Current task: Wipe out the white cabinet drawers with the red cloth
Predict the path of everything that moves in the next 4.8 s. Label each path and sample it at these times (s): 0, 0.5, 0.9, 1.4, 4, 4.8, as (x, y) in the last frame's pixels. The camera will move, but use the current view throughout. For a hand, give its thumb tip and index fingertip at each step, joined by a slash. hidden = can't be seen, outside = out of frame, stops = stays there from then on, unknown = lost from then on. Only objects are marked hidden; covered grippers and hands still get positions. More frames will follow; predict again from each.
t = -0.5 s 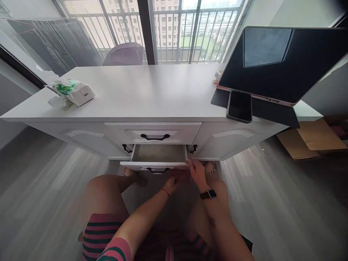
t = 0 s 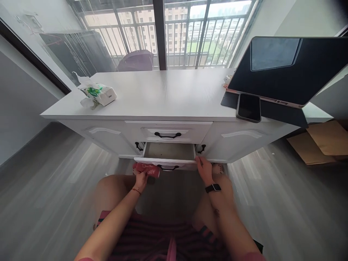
red cloth: (147, 170) (163, 168) (189, 169) (190, 171) (131, 181) (160, 222)
white drawer with black handle: (167, 158) (167, 158) (169, 158) (169, 157) (168, 148) (168, 148)
left hand: (149, 168)/(143, 165) (166, 165)/(159, 163) (196, 171)/(189, 164) (193, 170)/(188, 166) (130, 178)/(129, 172) (154, 222)/(159, 198)
right hand: (197, 157)/(195, 161) (198, 158)/(195, 162) (201, 156)/(195, 161) (200, 156)/(195, 160) (160, 164)/(162, 162) (163, 240)/(167, 229)

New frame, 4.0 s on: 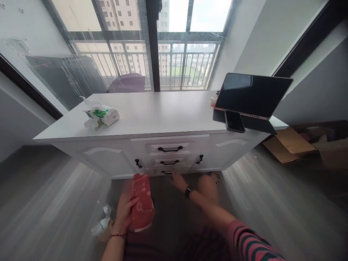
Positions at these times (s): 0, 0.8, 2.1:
red cloth: (142, 202) (184, 238) outside
left hand: (141, 198)/(138, 191) (178, 239)/(176, 214) outside
right hand: (167, 179)/(167, 176) (192, 256)/(191, 244) outside

